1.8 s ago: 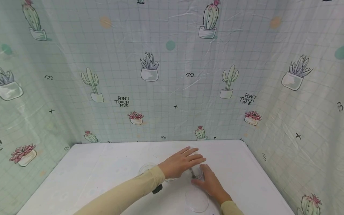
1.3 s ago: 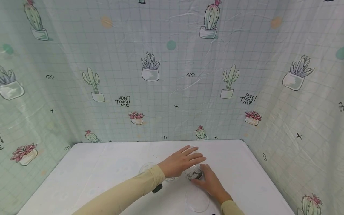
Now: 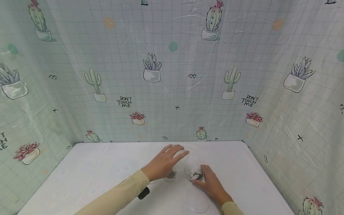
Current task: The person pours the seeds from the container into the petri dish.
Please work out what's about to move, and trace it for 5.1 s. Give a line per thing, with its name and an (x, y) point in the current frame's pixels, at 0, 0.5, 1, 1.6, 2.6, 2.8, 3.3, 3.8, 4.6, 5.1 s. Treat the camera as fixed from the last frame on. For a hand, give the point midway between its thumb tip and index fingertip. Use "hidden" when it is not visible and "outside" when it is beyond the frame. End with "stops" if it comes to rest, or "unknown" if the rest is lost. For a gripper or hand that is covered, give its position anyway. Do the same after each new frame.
translucent plastic container: (180, 161) (173, 159) (165, 157) (157, 156) (147, 155) (145, 155) (140, 156) (134, 159) (131, 163) (130, 165)
left hand: (179, 159) (173, 159) (166, 158) (158, 156) (148, 156) (145, 156) (138, 156) (132, 160) (129, 163) (128, 164)

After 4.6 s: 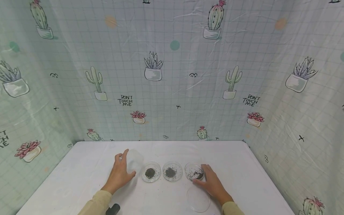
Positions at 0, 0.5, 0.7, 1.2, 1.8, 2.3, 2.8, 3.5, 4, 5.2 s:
clear petri dish lid: (198, 199) (198, 199) (198, 199) (198, 199) (198, 199) (198, 199) (198, 199) (198, 199) (198, 199) (191, 201)
left hand: (129, 161) (128, 163) (128, 164) (139, 161) (154, 165) (164, 172) (171, 177) (183, 194) (186, 208) (191, 204)

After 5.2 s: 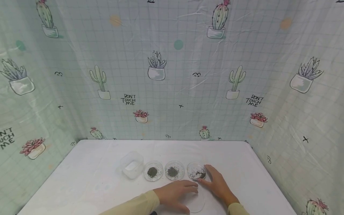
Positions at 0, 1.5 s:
clear petri dish lid: (193, 200) (196, 174)
left hand: (193, 204) (193, 177)

